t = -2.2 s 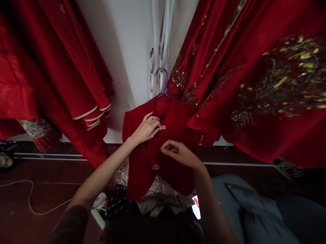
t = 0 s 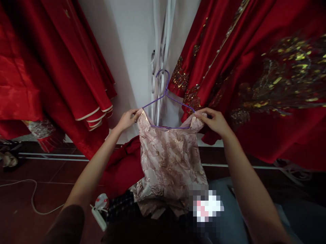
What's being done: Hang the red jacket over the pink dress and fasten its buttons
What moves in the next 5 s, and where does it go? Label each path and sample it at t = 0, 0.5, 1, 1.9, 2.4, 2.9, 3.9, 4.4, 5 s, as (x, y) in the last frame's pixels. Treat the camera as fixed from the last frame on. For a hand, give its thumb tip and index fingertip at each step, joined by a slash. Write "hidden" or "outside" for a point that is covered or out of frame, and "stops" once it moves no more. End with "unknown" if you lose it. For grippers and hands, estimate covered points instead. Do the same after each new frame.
pink brocade dress: (170, 167) (168, 169) (172, 170) (172, 171) (175, 172) (177, 170) (172, 169) stops
left hand: (141, 113)/(142, 111) (130, 130)/(131, 131) (163, 134)/(164, 133) (158, 143)/(161, 143) (165, 140)/(168, 140) (170, 138)/(172, 139) (124, 124)/(125, 123) (123, 125)/(124, 125) (121, 127)/(122, 127)
right hand: (196, 115)/(195, 114) (208, 126)/(208, 126) (195, 122)/(194, 121) (219, 120)/(223, 122) (210, 108)/(211, 109) (200, 102)/(201, 102) (190, 102)/(195, 108) stops

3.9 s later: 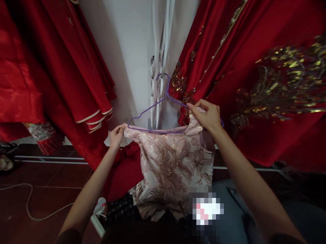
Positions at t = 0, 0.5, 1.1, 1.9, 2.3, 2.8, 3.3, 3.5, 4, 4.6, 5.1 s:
red jacket: (125, 172) (125, 172) (125, 172) (125, 172) (125, 172) (122, 166) (126, 151) (131, 151) (132, 148) (130, 144) (131, 145)
left hand: (125, 126)/(126, 126) (123, 127)/(124, 127) (121, 129)/(122, 129) (125, 121)/(126, 121) (126, 117)/(129, 115) (124, 141)/(124, 141) (147, 102)/(147, 104) (151, 105)/(148, 105) (137, 106)/(138, 108) (143, 102)/(142, 106) (145, 104)/(145, 109)
right hand: (189, 105)/(194, 111) (190, 105)/(194, 110) (190, 105)/(194, 110) (189, 105)/(194, 111) (186, 108)/(190, 113) (185, 108)/(190, 114) (186, 109)/(190, 115) (185, 109)/(188, 111) (170, 119)/(172, 122) unknown

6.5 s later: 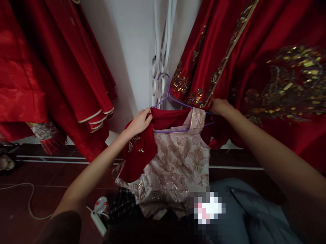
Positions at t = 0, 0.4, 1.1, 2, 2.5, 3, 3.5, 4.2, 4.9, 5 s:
red jacket: (142, 144) (142, 143) (152, 139) (163, 129) (162, 130) (162, 130) (162, 130) (162, 130) (160, 135) (161, 137)
left hand: (152, 115)/(152, 118) (150, 116)/(150, 116) (154, 117)/(153, 118) (166, 133)/(163, 132) (164, 136)/(160, 136) (165, 139)/(163, 135) (164, 138)/(163, 134) (164, 139)/(166, 136) (175, 165)/(176, 145) (184, 167)/(185, 148)

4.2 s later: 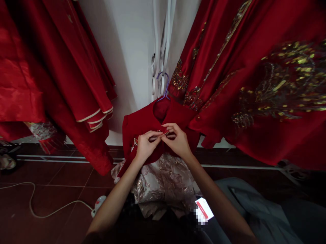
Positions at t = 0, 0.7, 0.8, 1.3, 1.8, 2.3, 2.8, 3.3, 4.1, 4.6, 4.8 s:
red jacket: (159, 129) (158, 134) (159, 136) (160, 137) (161, 140) (160, 139) (160, 138) (161, 138) (160, 137) stops
left hand: (162, 138)/(164, 135) (173, 164)/(174, 144) (182, 166)/(183, 148) (171, 151)/(173, 155) (161, 153)/(161, 148) (148, 146)/(147, 145) (148, 149)/(148, 148) (146, 147)/(145, 146) (140, 141)/(139, 139) stops
right hand: (163, 136)/(163, 126) (176, 139)/(174, 125) (174, 141)/(173, 124) (183, 149)/(184, 149) (178, 144)/(180, 141) (155, 154)/(158, 148) (155, 150)/(161, 143) (154, 152)/(157, 146) (149, 147)/(147, 143) (145, 142)/(141, 138) (144, 141)/(142, 138)

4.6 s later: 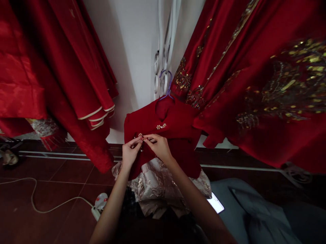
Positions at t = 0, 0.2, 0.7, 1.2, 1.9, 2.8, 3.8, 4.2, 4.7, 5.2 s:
left hand: (143, 142)/(142, 137) (142, 142)/(142, 138) (137, 147)/(139, 142) (140, 151)/(145, 147) (139, 156)/(142, 153) (152, 158)/(151, 155) (150, 159)/(150, 157) (152, 160)/(151, 158) (152, 160)/(152, 161) (151, 158)/(149, 159)
right hand: (146, 140)/(143, 137) (146, 140)/(144, 137) (154, 142)/(153, 140) (161, 160)/(161, 156) (165, 157)/(168, 155) (155, 155)/(156, 155) (154, 157)/(152, 154) stops

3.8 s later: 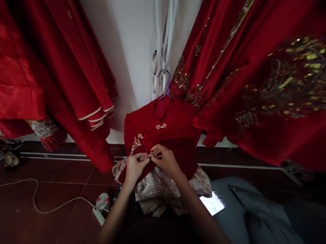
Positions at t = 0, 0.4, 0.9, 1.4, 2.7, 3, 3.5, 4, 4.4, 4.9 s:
left hand: (149, 159)/(149, 156) (151, 160)/(150, 158) (151, 159)/(151, 160) (150, 158)/(148, 158) (151, 159)/(150, 158) (152, 157)/(149, 152) (145, 136)/(147, 136) (146, 137)/(145, 136) (146, 138)/(146, 137) (163, 130)/(164, 125)
right hand: (153, 156)/(151, 153) (153, 156)/(153, 151) (154, 160)/(153, 153) (153, 158)/(152, 152) (155, 159)/(156, 157) (157, 159)/(159, 157) (158, 161)/(161, 159) (158, 162)/(161, 159) (158, 163)/(161, 160) (161, 165)/(162, 162)

